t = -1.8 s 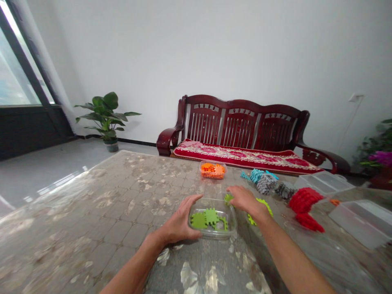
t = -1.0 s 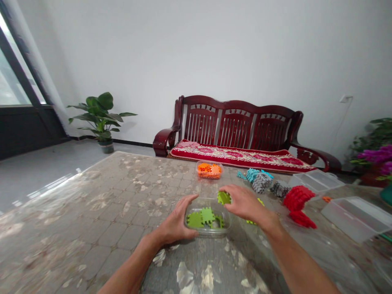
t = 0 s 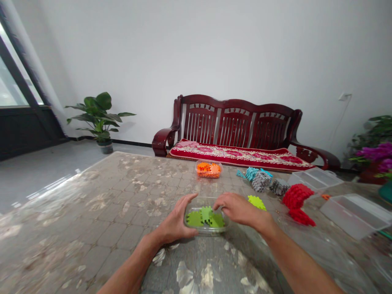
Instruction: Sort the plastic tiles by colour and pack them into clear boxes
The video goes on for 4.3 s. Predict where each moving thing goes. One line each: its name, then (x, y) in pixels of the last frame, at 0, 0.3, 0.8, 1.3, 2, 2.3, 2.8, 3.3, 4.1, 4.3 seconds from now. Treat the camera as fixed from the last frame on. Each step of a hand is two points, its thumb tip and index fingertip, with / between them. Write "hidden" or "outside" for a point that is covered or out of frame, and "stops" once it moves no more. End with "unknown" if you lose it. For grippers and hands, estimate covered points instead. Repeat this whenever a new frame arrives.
solid lime square tile: hidden hidden (257, 202) (241, 195) (245, 234) stops
lime square lattice tile: hidden hidden hidden hidden hidden (256, 205) (215, 211) (202, 214) stops
left hand: (193, 231)/(197, 195) (193, 229)/(196, 194) (194, 229)/(197, 194) (197, 232)/(198, 195) (201, 229)/(199, 194) (201, 231)/(201, 195) (205, 233)/(203, 195) (206, 233)/(203, 195) (202, 232)/(202, 195) (202, 232)/(202, 196)
right hand: (225, 209)/(214, 211) (256, 197)/(247, 187) (264, 210)/(252, 193) (244, 203)/(238, 187) (262, 210)/(255, 198) (262, 211)/(255, 194) (221, 219)/(211, 201) (210, 216)/(205, 214) (263, 209)/(256, 193) (261, 210)/(253, 195)

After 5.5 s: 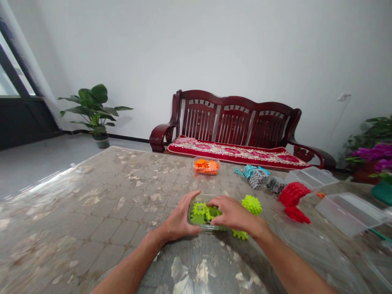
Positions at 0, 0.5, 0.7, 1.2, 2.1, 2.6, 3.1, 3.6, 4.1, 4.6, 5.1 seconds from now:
solid lime round gear tile: hidden hidden hidden hidden (250, 211) (242, 230) stops
lime open-frame tile: hidden hidden hidden hidden hidden (252, 205) (227, 207) (221, 212) stops
right hand: (212, 223)/(206, 206) (214, 220)/(206, 213) (214, 219)/(206, 215) (254, 200)/(247, 189) (254, 225)/(244, 207) (257, 212)/(249, 195) (234, 214)/(220, 200) (229, 214)/(215, 206) (221, 217)/(215, 213) (252, 205)/(246, 194) (252, 207)/(244, 192)

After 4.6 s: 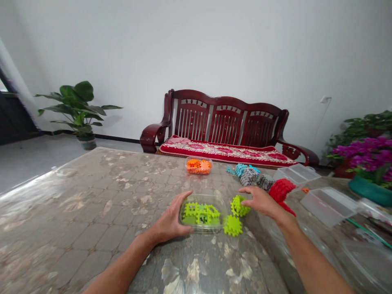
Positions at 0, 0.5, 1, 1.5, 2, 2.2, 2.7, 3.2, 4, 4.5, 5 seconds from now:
lime lattice tile: (240, 202) (240, 198) (206, 209) (194, 214) (192, 213) (192, 213) (192, 213) (192, 213) hidden hidden hidden
lime open-frame tile: hidden hidden hidden hidden hidden (238, 204) (240, 203) (239, 198) (214, 210) (211, 211) (212, 205)
right hand: (243, 202)/(237, 192) (242, 205)/(235, 190) (207, 219)/(200, 203) (192, 215)/(189, 208) (206, 203)/(197, 199) (233, 191)/(228, 187) (247, 209)/(239, 194) (243, 204)/(236, 188) (218, 214)/(210, 208) (216, 214)/(207, 212) (216, 211)/(209, 212)

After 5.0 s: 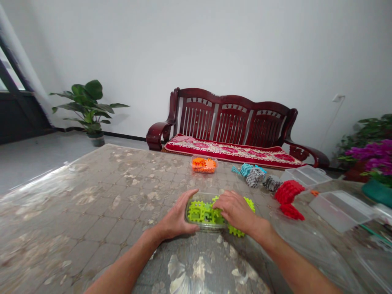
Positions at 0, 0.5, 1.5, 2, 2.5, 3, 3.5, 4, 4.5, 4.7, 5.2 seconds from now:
lime square lattice tile: hidden hidden (245, 205) (244, 205) (246, 202) (213, 213) stops
solid lime square tile: hidden hidden hidden hidden hidden hidden hidden (247, 205) (252, 199) (258, 210) hidden
right hand: (221, 210)/(214, 211) (227, 210)/(215, 206) (251, 211)/(245, 193) (249, 207)/(244, 190) (248, 206)/(242, 190) (218, 218)/(208, 205) (233, 198)/(224, 193) (251, 214)/(241, 196) (253, 205)/(247, 191) (263, 217)/(252, 201) (255, 217)/(243, 200)

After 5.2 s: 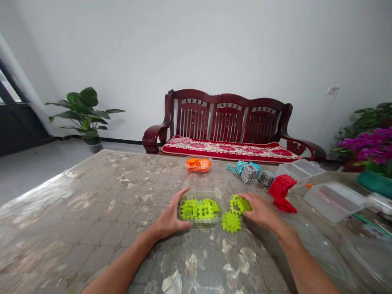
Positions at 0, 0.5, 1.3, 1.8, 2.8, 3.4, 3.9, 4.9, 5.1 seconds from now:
solid lime square tile: (244, 205) (250, 225) stops
lime open-frame tile: (236, 205) (236, 205) (242, 199) (215, 192) (206, 201) (202, 201) (202, 201) hidden hidden
lime open-frame tile: hidden hidden hidden hidden (244, 203) (242, 204) (241, 204) (217, 202) (217, 201)
left hand: (191, 224)/(187, 190) (196, 219)/(190, 186) (205, 218)/(197, 186) (205, 219)/(198, 185) stops
right hand: (248, 213)/(237, 197) (243, 216)/(231, 199) (246, 205)/(240, 192) (223, 197)/(212, 191) (214, 201)/(210, 202) (217, 190)/(212, 191) (246, 211)/(237, 197) (218, 199)/(213, 200) (223, 194)/(219, 194)

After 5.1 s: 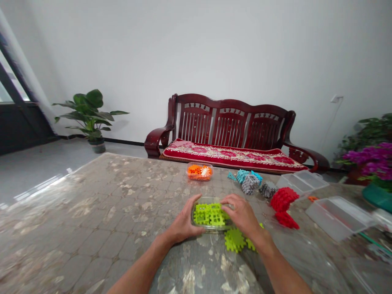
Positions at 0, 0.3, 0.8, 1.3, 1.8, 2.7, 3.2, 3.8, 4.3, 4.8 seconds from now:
solid lime round gear tile: (235, 239) (235, 239) (235, 239) (234, 239) (239, 214) (224, 212) (221, 214) (221, 214) hidden hidden
solid lime square tile: (252, 243) (252, 243) (252, 243) (252, 243) (252, 243) (252, 243) (252, 243) (252, 233) (220, 209) (202, 213)
right hand: (224, 205)/(219, 206) (252, 213)/(247, 207) (255, 251)/(243, 230) (239, 249)/(229, 231) (241, 222)/(234, 204) (229, 215)/(217, 203) (233, 213)/(221, 202) (261, 243)/(247, 225) (222, 216)/(218, 201) (207, 213)/(201, 206)

